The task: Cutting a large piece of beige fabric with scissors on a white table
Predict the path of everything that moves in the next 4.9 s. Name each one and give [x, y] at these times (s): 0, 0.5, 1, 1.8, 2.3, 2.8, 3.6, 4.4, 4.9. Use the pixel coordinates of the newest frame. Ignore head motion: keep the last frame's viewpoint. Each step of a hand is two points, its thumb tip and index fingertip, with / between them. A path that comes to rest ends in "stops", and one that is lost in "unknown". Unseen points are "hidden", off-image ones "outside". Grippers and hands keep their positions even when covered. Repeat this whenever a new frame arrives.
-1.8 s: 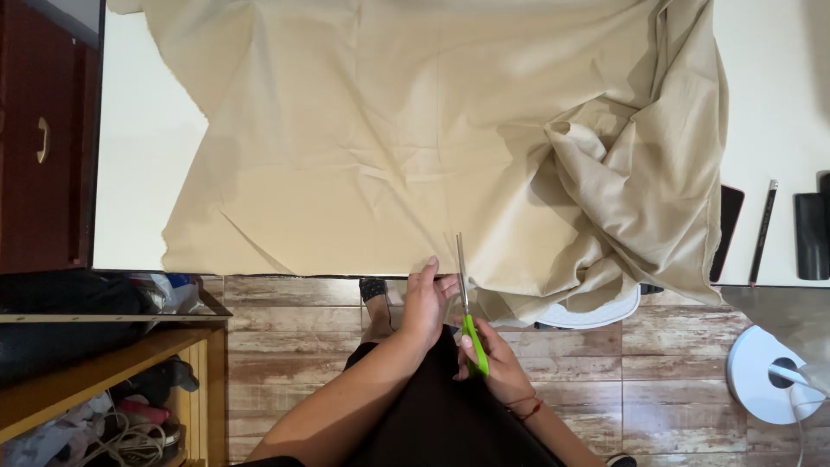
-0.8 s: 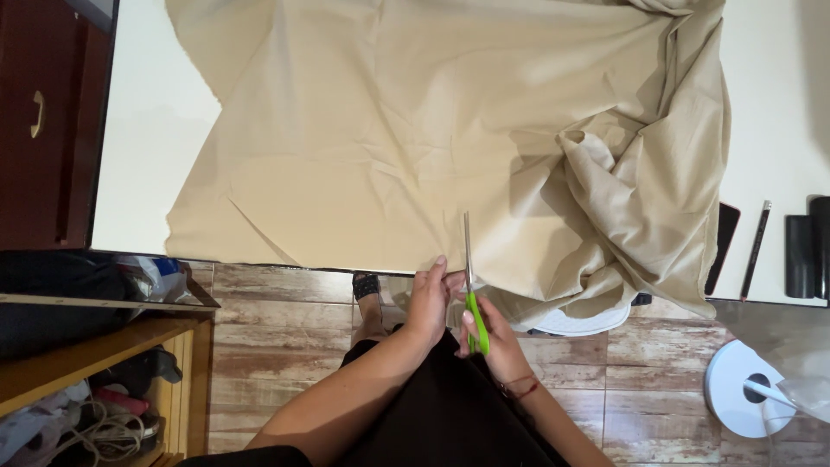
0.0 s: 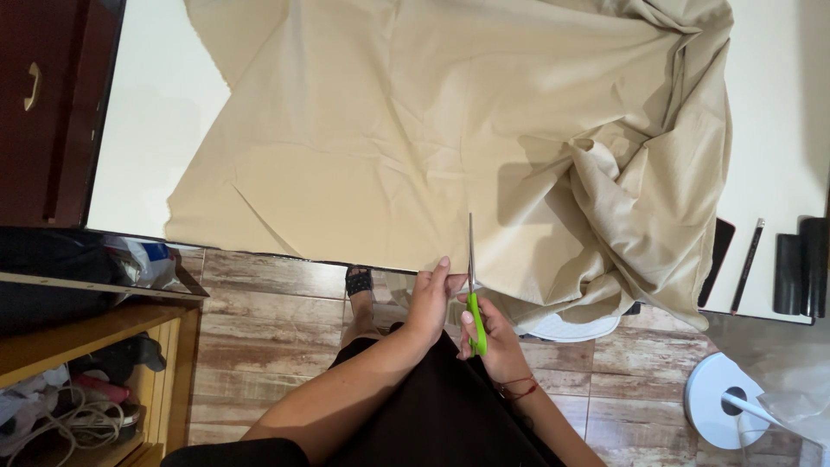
green-handled scissors: [472, 292] [471, 268] [471, 272] [469, 258] [465, 260] [466, 241] [467, 245] [555, 292] [680, 322]
large beige fabric: [454, 137] [454, 134] [451, 136] [450, 133] [450, 133] [450, 134] [448, 136] [448, 118] [428, 108]
left hand: [447, 259]/[468, 277] [449, 261]/[460, 263] [449, 266]/[458, 261] [444, 276]/[454, 277] [441, 275]/[450, 288] [443, 279]/[453, 293] [436, 278]/[443, 293] [319, 166]/[305, 127] [288, 166]/[267, 129]
right hand: [462, 314]/[455, 301] [468, 285]/[458, 278] [465, 291]/[457, 280] [463, 273]/[453, 265] [459, 276]/[451, 266] [459, 259]/[453, 250] [459, 263]/[453, 255] [546, 299]/[562, 274] [658, 323]/[688, 330]

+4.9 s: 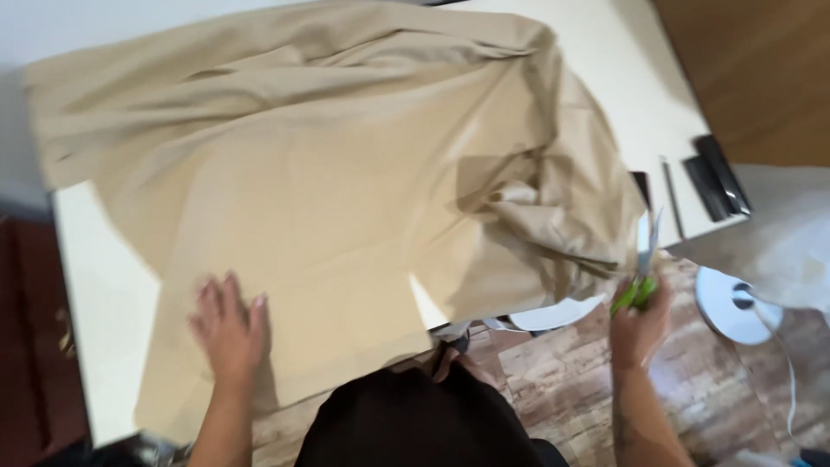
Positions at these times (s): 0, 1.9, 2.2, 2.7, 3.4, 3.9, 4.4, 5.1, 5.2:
green-handled scissors: [642, 272] [792, 140] [561, 130] [479, 134] [456, 306] [424, 288] [421, 280] stops
large beige fabric: [357, 195] [382, 196] [374, 196] [366, 191] [368, 192] [370, 192] [369, 194] [363, 195] [361, 195]
smartphone in pink case: [641, 195] [742, 127] [518, 166] [453, 179] [443, 172] stops
left hand: [260, 300]/[228, 276] [437, 249]/[432, 225] [356, 270]/[342, 244] [322, 207]/[301, 179] [397, 301]/[395, 289] [396, 302]/[391, 305] stops
right hand: [626, 281]/[651, 275] [756, 90]/[774, 68] [530, 140]/[533, 123] [458, 152]/[472, 141] [463, 323]/[449, 323] [427, 303]/[419, 301] [423, 296]/[416, 293] stops

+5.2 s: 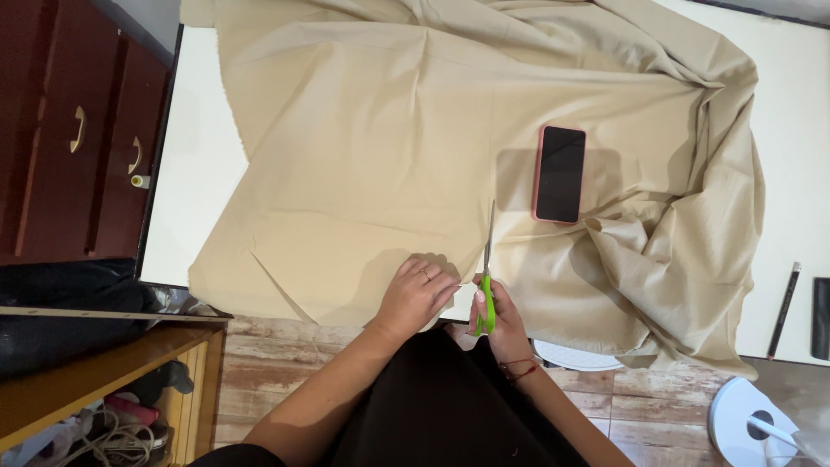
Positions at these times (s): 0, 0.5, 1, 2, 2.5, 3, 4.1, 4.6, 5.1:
green-handled scissors: [486, 272] [486, 273] [490, 247] [490, 227] [491, 227] [491, 215] [499, 191] stops
right hand: [481, 291]/[474, 282] [478, 292]/[472, 281] [484, 262]/[476, 260] [487, 242]/[477, 242] [483, 243]/[477, 241] [486, 226]/[478, 226] [493, 202]/[484, 207] [493, 196]/[484, 207] [487, 199]/[485, 214]

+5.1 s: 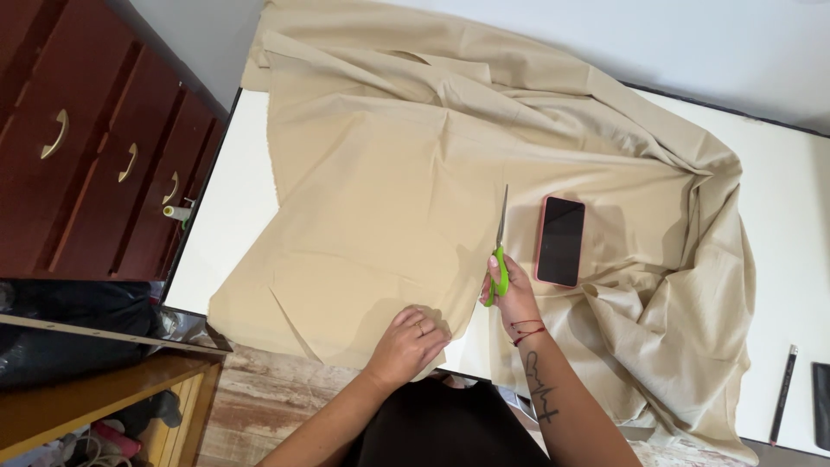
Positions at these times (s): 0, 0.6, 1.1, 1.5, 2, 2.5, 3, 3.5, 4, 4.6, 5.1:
green-handled scissors: [499, 248] [506, 228] [504, 229] [504, 229] [589, 243] [570, 267] [593, 342] [573, 206] [551, 207] [514, 356] [489, 333]
large beige fabric: [480, 218] [480, 219] [478, 219] [478, 219] [477, 215] [473, 227] [473, 228] [467, 231] [472, 225] [471, 219] [466, 221]
smartphone in pink case: [560, 241] [560, 241] [560, 241] [560, 241] [559, 237] [558, 270] [567, 337] [562, 208] [543, 210] stops
left hand: [449, 337]/[443, 340] [447, 340]/[441, 344] [446, 340]/[439, 346] [447, 342]/[440, 346] [375, 253]/[371, 223] [329, 319]/[334, 291] [296, 360]/[295, 354] [323, 183]/[306, 156] [363, 234]/[349, 199] [471, 333]/[463, 308] [464, 328]/[451, 323]
right hand: [489, 256]/[488, 270] [499, 237]/[496, 257] [498, 235]/[496, 255] [495, 238]/[490, 251] [555, 258]/[589, 244] [543, 301]/[587, 275] [553, 363]/[597, 343] [545, 236]/[592, 209] [528, 240]/[570, 209] [519, 378]/[504, 361] [489, 353]/[478, 343]

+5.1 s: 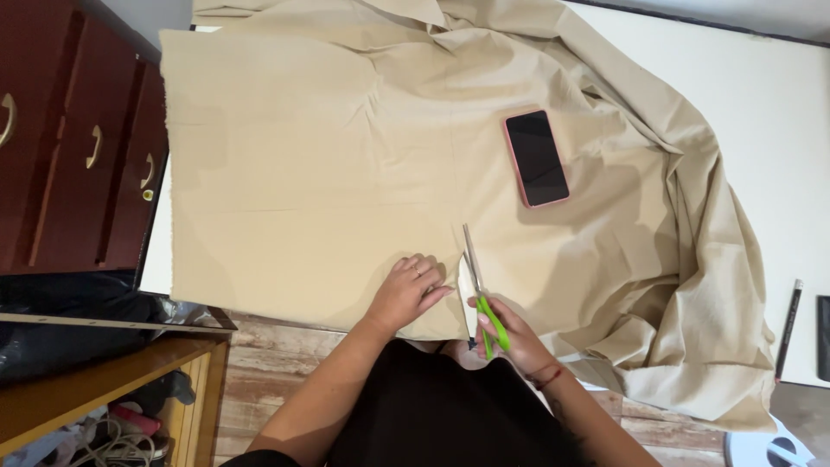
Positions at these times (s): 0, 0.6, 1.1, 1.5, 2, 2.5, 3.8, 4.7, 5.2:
green-handled scissors: [480, 294] [473, 281] [474, 282] [474, 268] [474, 256] [474, 253] [479, 226] [478, 225] [472, 229]
right hand: [480, 315]/[470, 305] [468, 297]/[462, 289] [469, 302]/[464, 289] [467, 284]/[463, 274] [468, 271]/[463, 265] [471, 266]/[465, 260] [484, 233]/[468, 236] [485, 230]/[470, 236] [470, 241]/[463, 242]

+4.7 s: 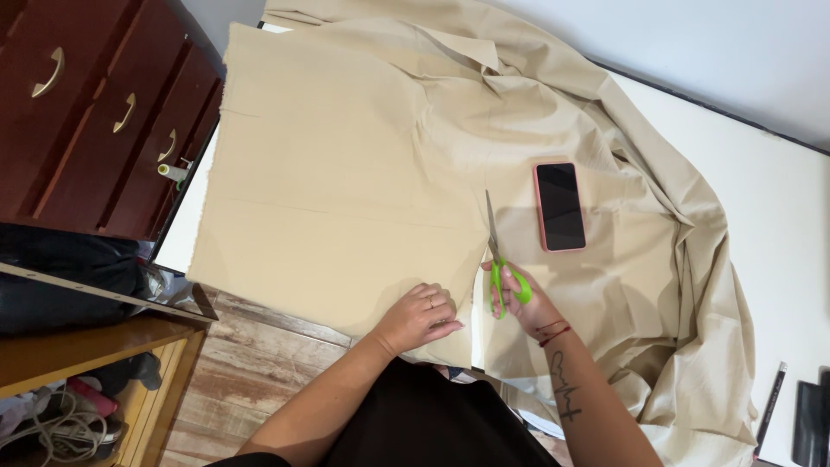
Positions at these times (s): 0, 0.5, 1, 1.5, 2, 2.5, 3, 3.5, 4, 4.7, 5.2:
green-handled scissors: [495, 257] [490, 260] [487, 261] [488, 258] [489, 242] [490, 244] [493, 222] [493, 224] [507, 262] [566, 233] [568, 250]
large beige fabric: [473, 201] [471, 204] [471, 203] [470, 203] [471, 202] [472, 203] [472, 203] [473, 204] [472, 202] [475, 215] [480, 225]
smartphone in pink case: [560, 206] [560, 206] [560, 206] [560, 206] [560, 206] [560, 206] [560, 206] [560, 206] [560, 206] [556, 224] [553, 250]
left hand: [463, 323]/[448, 322] [464, 324]/[448, 323] [463, 325]/[447, 324] [463, 325]/[446, 325] [464, 326]/[446, 326] [463, 328]/[446, 327] [462, 327]/[446, 327] [460, 327]/[446, 328] [417, 264]/[413, 249] [376, 285]/[361, 244] [377, 262]/[368, 244]
right hand: [503, 263]/[484, 267] [486, 271]/[477, 271] [481, 273]/[474, 271] [482, 270]/[475, 267] [485, 251]/[477, 255] [484, 255]/[477, 255] [490, 232]/[482, 235] [487, 235]/[481, 236] [506, 279]/[500, 264] [547, 265]/[581, 234] [543, 282]/[581, 249]

